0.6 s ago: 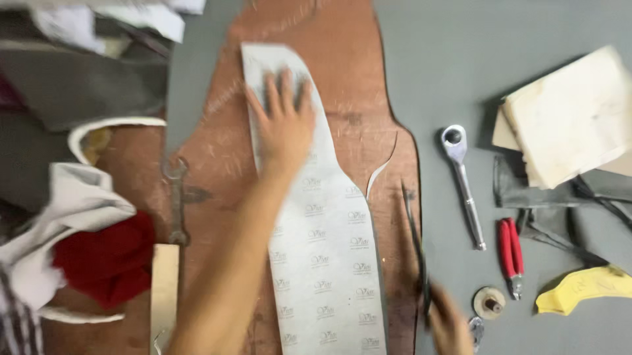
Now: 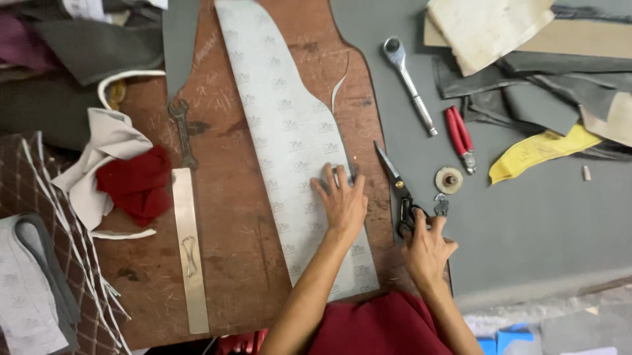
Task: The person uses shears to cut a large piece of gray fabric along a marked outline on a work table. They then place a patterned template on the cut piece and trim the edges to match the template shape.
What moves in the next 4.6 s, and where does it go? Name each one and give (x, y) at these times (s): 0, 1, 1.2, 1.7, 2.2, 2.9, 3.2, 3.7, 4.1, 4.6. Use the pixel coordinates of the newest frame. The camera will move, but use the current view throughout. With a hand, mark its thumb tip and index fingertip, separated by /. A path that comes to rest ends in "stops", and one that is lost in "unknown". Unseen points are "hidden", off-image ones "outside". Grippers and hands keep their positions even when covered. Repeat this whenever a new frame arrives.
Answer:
cut gray fabric piece with white printed backing: (296, 158) (300, 170) (299, 189) (279, 173) (288, 174) (291, 163) (287, 162) (284, 148) (277, 202) (247, 223)
left hand: (362, 197)/(359, 180) (332, 210)/(327, 190) (250, 236)/(235, 217) (205, 250)/(195, 233) (313, 194)/(308, 167) (296, 40)/(284, 13) (297, 43)/(283, 17) (300, 176)/(279, 147) (259, 231)/(280, 191) (337, 227)/(339, 198)
right hand: (406, 234)/(419, 210) (361, 241)/(367, 235) (356, 244)/(368, 237) (379, 254)/(390, 242) (326, 257)/(332, 219) (344, 250)/(329, 225) (352, 235)/(349, 218) (361, 222)/(362, 226) (320, 320)/(310, 318) (421, 237)/(435, 217)

